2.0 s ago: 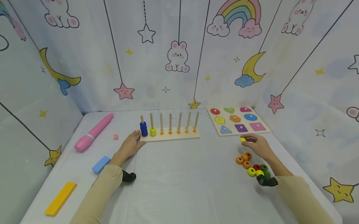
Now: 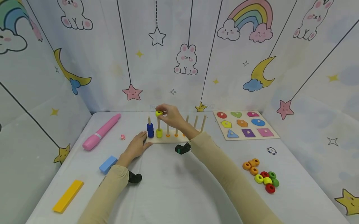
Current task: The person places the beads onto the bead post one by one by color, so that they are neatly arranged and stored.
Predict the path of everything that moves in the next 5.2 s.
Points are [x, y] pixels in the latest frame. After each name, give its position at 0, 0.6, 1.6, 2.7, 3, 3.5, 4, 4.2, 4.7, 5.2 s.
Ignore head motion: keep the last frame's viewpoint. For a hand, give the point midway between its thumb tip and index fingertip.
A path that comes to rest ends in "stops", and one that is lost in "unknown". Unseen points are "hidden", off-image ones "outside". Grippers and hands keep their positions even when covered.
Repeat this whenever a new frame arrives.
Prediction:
yellow bead: [159, 114] [160, 128] stops
yellow bead: [268, 181] [268, 181] [268, 181] [268, 181] [267, 179] [263, 170] [234, 143] [229, 136] [197, 115] [171, 112]
right hand: [157, 113] [166, 112] [249, 148] [271, 176] [269, 178] [266, 168] [237, 143] [229, 136] [198, 114] [170, 110]

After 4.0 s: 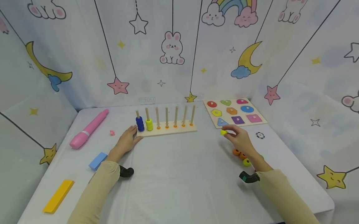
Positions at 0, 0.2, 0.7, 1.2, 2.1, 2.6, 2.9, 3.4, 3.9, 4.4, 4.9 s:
yellow bead: [223, 132] [217, 125] [185, 106] [159, 105] [146, 108] [148, 118] stops
yellow bead: [247, 162] [247, 162] [247, 162] [247, 162] [247, 162] [247, 162] [247, 162] [247, 162] [247, 162] [246, 162] [230, 147]
right hand: [226, 132] [218, 125] [185, 106] [157, 103] [144, 107] [160, 109] [187, 118] [225, 137] [246, 151] [247, 161] [231, 146]

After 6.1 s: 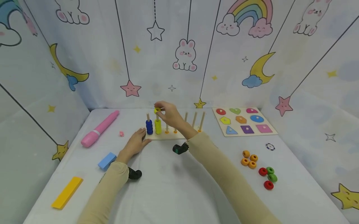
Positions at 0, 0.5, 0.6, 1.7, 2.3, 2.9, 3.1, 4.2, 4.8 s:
yellow bead: [157, 111] [158, 118] stops
orange bead: [246, 154] [246, 154] [246, 154] [246, 154] [246, 154] [246, 152] [247, 148] [203, 117] [169, 108]
right hand: [156, 109] [161, 108] [167, 110] [242, 146] [250, 155] [243, 151] [244, 146] [202, 116] [166, 109]

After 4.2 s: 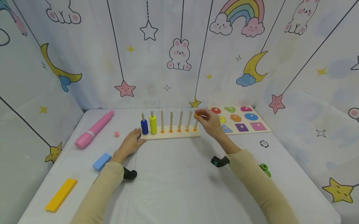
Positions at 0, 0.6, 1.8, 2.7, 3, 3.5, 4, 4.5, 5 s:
orange bead: [197, 116] [163, 107] [163, 131] stops
orange bead: [248, 156] [248, 156] [248, 156] [248, 156] [248, 156] [248, 155] [227, 134] [192, 113] [167, 110]
right hand: [197, 114] [161, 108] [200, 114] [241, 144] [248, 152] [249, 155] [228, 132] [193, 110] [168, 107]

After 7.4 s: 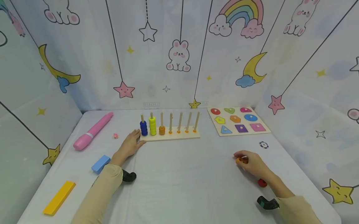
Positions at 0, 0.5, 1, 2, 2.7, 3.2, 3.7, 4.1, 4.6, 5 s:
orange bead: [238, 160] [224, 145] [194, 123] [163, 110] [162, 125] stops
orange bead: [247, 164] [247, 164] [247, 164] [247, 164] [247, 164] [247, 164] [247, 164] [246, 164] [238, 157] [214, 142]
right hand: [237, 159] [223, 144] [194, 122] [159, 110] [162, 109] [190, 122] [231, 145] [243, 160] [237, 155] [212, 141]

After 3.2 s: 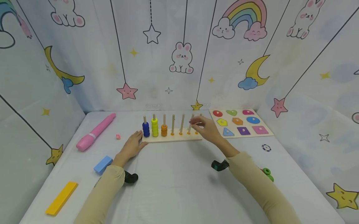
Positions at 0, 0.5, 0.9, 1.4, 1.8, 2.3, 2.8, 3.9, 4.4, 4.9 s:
orange bead: [249, 167] [249, 167] [249, 167] [241, 160] [216, 144] [183, 122] [165, 114] [164, 123] stops
right hand: [192, 123] [233, 148] [246, 163] [240, 158] [215, 143] [182, 121] [164, 112] [180, 122] [223, 143] [256, 160]

